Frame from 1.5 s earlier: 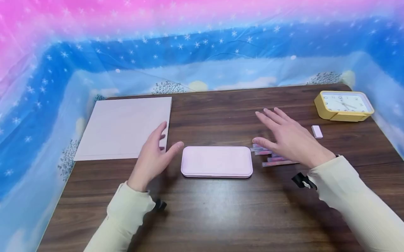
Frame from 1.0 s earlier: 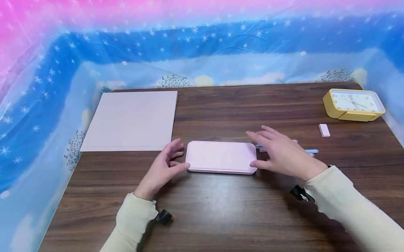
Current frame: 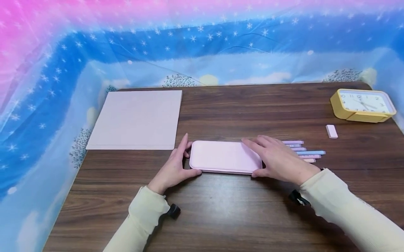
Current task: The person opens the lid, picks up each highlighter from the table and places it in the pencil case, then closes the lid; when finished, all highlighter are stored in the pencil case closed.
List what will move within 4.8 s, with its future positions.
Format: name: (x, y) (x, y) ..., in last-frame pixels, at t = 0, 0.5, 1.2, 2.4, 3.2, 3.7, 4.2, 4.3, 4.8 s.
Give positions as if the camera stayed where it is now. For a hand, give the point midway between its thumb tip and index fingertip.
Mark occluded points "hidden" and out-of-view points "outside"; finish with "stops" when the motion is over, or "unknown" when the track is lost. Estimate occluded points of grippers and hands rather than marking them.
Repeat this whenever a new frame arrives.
pink pencil case: (226, 157) (226, 157) (227, 158) (229, 157) (229, 150) (228, 150) (230, 149) stops
left hand: (191, 151) (192, 151) (190, 150) (192, 153) (196, 158) (196, 157) stops
right hand: (241, 155) (240, 155) (242, 155) (254, 142) (257, 123) (257, 122) (258, 122) (258, 122) (257, 118)

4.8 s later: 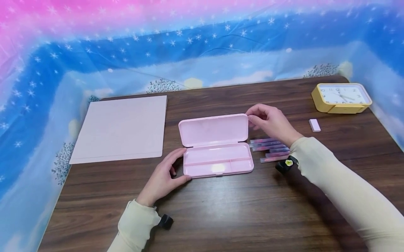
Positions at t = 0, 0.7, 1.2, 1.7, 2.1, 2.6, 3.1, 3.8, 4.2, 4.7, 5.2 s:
lilac highlighter with pink tip: (267, 140) (267, 140) (267, 140) (267, 140) (267, 139) (268, 138) (269, 134) (263, 126) (236, 136) (226, 153) (222, 157)
right hand: (241, 118) (253, 117) (275, 130) (276, 136) (275, 135) (275, 134) (276, 133) (272, 127) (246, 134) (234, 147) (234, 148)

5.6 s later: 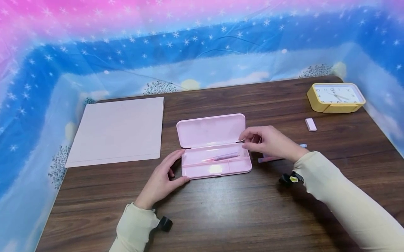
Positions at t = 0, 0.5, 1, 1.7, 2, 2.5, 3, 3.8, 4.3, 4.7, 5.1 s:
gray-blue highlighter: (265, 144) (265, 144) (265, 144) (265, 144) (266, 143) (264, 139) (270, 134) (256, 132) (231, 142) (225, 147) (223, 151)
right hand: (237, 143) (265, 129) (278, 132) (274, 139) (272, 139) (271, 137) (278, 134) (264, 132) (242, 140) (235, 145) (231, 146)

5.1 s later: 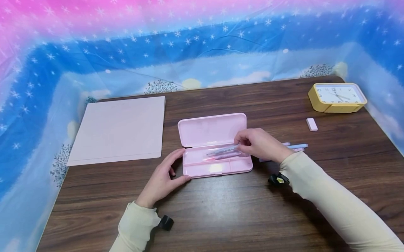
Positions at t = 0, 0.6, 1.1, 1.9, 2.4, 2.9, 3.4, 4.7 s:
light blue highlighter: (295, 147) (295, 147) (295, 147) (295, 147) (290, 148) (290, 147) (291, 148) (279, 138)
right hand: (232, 146) (236, 143) (264, 130) (297, 138) (297, 145) (296, 145) (298, 145) (289, 138)

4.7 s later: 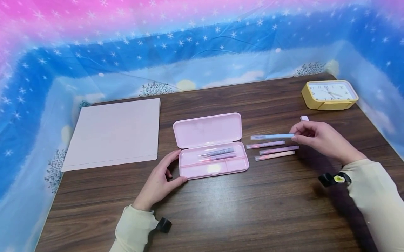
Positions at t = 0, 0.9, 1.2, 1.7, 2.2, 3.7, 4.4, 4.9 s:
light blue highlighter: (273, 137) (230, 149) (224, 151) (218, 149) stops
right hand: (283, 137) (244, 146) (235, 147) (232, 145) (242, 137) (290, 142) (287, 146) (288, 146)

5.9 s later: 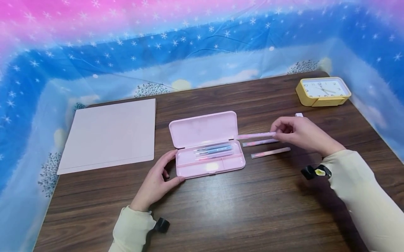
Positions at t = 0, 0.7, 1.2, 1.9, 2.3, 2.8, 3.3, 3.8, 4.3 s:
pink highlighter: (256, 135) (227, 141) (220, 148) (216, 153) stops
right hand: (266, 134) (240, 139) (231, 146) (228, 146) (232, 141) (249, 131) (265, 130) (272, 135) (270, 139)

